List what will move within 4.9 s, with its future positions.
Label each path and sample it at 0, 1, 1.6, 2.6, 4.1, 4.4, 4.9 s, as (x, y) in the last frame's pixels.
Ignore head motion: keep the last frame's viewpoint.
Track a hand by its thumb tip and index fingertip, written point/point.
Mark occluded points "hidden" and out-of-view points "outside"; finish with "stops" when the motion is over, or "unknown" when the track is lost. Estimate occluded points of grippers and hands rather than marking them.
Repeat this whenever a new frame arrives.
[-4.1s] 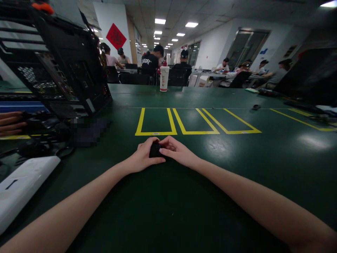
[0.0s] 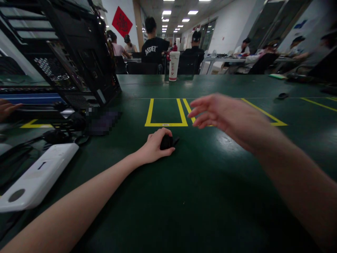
left hand: (177, 150)/(177, 137) (180, 153)/(178, 131) stops
right hand: (196, 116)/(188, 120) (177, 142)/(175, 136) (176, 137)/(174, 135) (177, 139)/(175, 136) (177, 140)/(176, 137) (177, 140)/(173, 136) (176, 139)/(174, 135)

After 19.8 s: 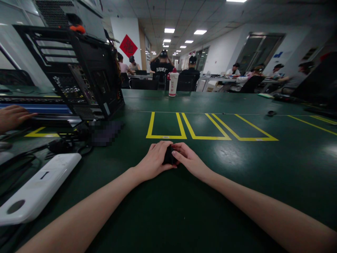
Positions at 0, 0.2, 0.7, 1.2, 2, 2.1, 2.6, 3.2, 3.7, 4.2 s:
right hand: (178, 153)/(175, 149) (178, 157)/(176, 150) (179, 155)/(176, 150) (178, 154)/(176, 149) (179, 160)/(178, 150) stops

